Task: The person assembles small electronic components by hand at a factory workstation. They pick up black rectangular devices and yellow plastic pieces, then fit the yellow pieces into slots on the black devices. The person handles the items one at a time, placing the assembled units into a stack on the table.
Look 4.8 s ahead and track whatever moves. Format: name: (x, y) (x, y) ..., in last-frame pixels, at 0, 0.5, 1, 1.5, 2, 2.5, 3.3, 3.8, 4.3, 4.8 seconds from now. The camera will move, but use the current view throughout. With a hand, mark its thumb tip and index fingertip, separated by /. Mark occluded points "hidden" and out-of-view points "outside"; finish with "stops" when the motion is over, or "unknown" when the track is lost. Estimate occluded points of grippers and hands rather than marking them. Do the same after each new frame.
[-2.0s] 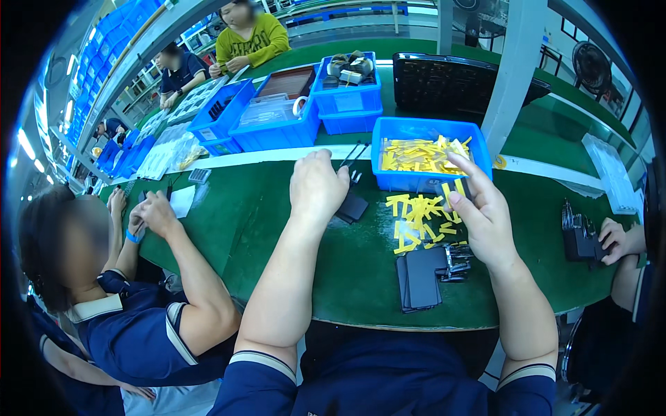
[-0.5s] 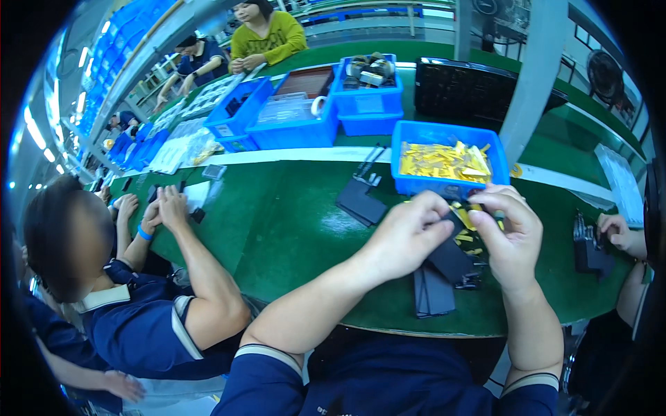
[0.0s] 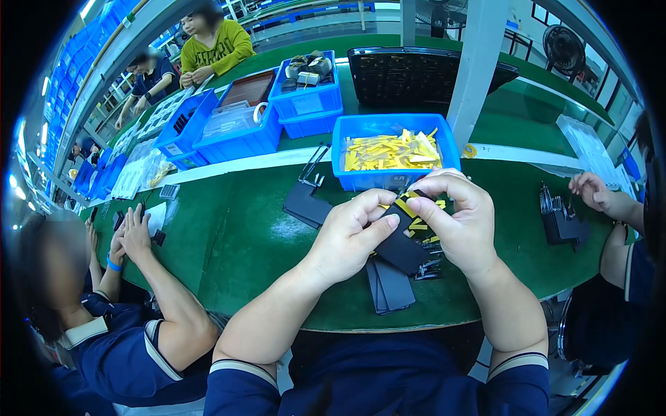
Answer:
black L-shaped battery with flex cable: (400, 245) (398, 244) (402, 238) (396, 229) (391, 224) (400, 229) (399, 226) (394, 219) (398, 223) (397, 226)
yellow-backed adhesive strip: (406, 208) (404, 209) (417, 198) (391, 196) (390, 193) (391, 193) (392, 194) (398, 211) hidden hidden
left hand: (392, 219)/(398, 206) (393, 220)/(395, 206) (394, 223)/(393, 205) (388, 211)/(384, 195) (384, 211)/(374, 189) (394, 223)/(390, 183) (382, 209)/(377, 191) stops
right hand: (413, 204)/(416, 192) (411, 205)/(414, 195) (406, 209)/(412, 202) (413, 210)/(414, 202) (406, 218)/(408, 213) (408, 219)/(411, 211) (418, 203)/(417, 194) (407, 220)/(414, 215) (427, 183)/(427, 172) (422, 189)/(421, 184)

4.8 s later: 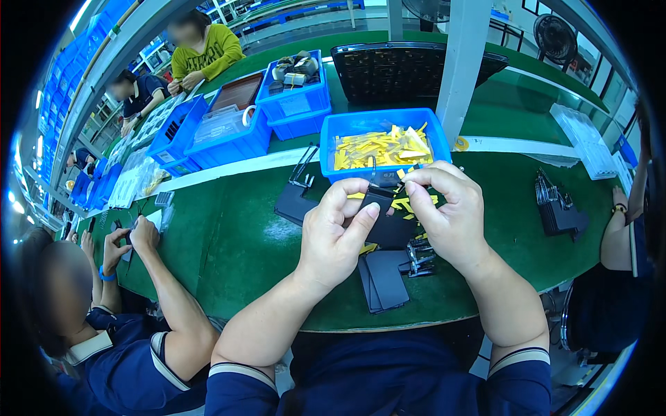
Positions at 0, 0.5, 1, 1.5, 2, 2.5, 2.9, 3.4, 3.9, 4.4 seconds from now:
black L-shaped battery with flex cable: (386, 225) (391, 234) (388, 234) (300, 202) stops
black L-shaped battery with flex cable: (386, 278) (386, 278) (386, 278) (386, 278) (386, 278) (386, 278) (390, 252) (385, 239) (387, 239) (389, 234)
yellow-backed adhesive strip: hidden hidden hidden (401, 176) (383, 204) stops
left hand: (374, 208)/(367, 188) (377, 214)/(376, 191) (373, 206)/(374, 185) (284, 174)/(280, 167) (372, 209)/(374, 185) (360, 221)/(356, 201) (403, 275)/(392, 221) (381, 217)/(385, 206) (381, 217)/(384, 208) (380, 217)/(377, 200)
right hand: (411, 185)/(410, 180) (410, 197)/(412, 194) (405, 196)/(397, 181) (413, 177)/(404, 147) (390, 206)/(382, 183) (406, 189)/(402, 179) (405, 188)/(401, 179) (398, 200)/(396, 191) (397, 201)/(399, 196) (396, 208)/(399, 197)

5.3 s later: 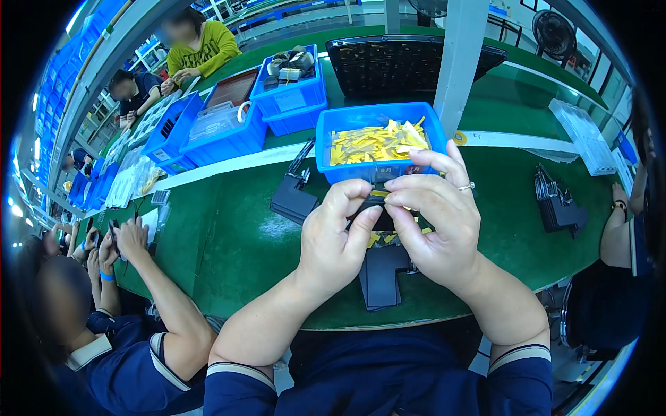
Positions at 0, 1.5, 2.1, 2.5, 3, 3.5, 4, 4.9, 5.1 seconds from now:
black L-shaped battery with flex cable: (381, 215) (381, 213) (385, 218) (387, 223) (386, 235) (369, 211) (356, 199) (387, 236) (389, 238)
left hand: (373, 211)/(364, 188) (366, 198)/(359, 179) (369, 201)/(366, 181) (370, 206)/(367, 184) (370, 205)/(373, 186) (353, 185)/(349, 166) (340, 174)/(337, 156) (384, 218)/(376, 198) (384, 216)/(379, 197)
right hand: (397, 208)/(397, 204) (414, 176)/(413, 163) (408, 178)/(406, 172) (405, 183)/(407, 180) (404, 194)/(389, 177) (397, 177)/(387, 168) (372, 224)/(371, 211) (401, 204)/(400, 197) (400, 204)/(398, 193)

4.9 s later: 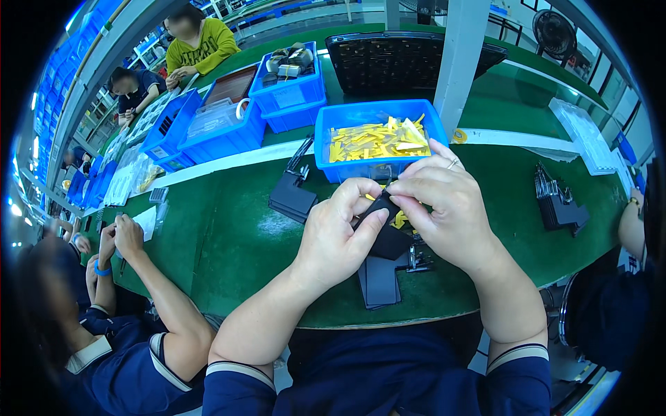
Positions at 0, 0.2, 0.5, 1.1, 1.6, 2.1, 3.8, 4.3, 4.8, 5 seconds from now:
black L-shaped battery with flex cable: (387, 233) (390, 236) (384, 227) (387, 235) (387, 232) (389, 232) (388, 234) (386, 248) (382, 227) (384, 230)
left hand: (383, 215)/(376, 195) (384, 213)/(378, 194) (375, 206)/(373, 187) (377, 219)/(378, 190) (376, 218)/(376, 196) (379, 222)/(377, 198) (382, 208)/(382, 199) (383, 220)/(386, 214) (379, 207)/(372, 177) (385, 215)/(378, 178)
right hand: (401, 201)/(400, 194) (400, 201)/(398, 190) (396, 203)/(394, 192) (393, 202)/(393, 197) (398, 200)/(395, 194) (404, 205)/(405, 196) (392, 214)/(398, 208) (390, 222)/(398, 216) (393, 204)/(392, 191) (396, 206)/(393, 197)

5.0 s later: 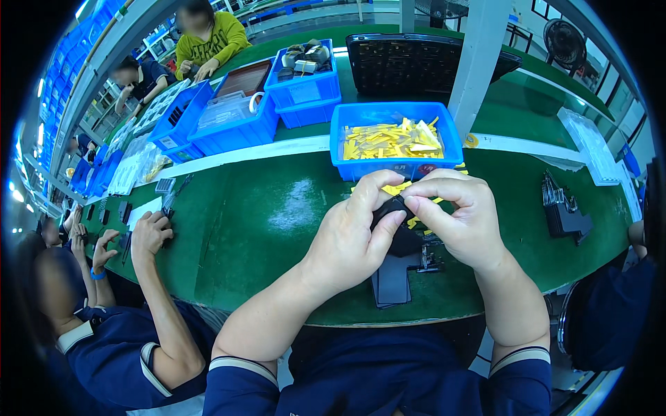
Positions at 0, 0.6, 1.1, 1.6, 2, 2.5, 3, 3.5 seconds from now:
black L-shaped battery with flex cable: (400, 229) (409, 212) (412, 213) (409, 215) (405, 214) (406, 212) (404, 211) (401, 213)
left hand: (401, 214)/(396, 177) (394, 207)/(391, 192) (396, 212)/(393, 194) (402, 212)/(396, 194) (395, 205)/(394, 196) (393, 209)/(388, 202) stops

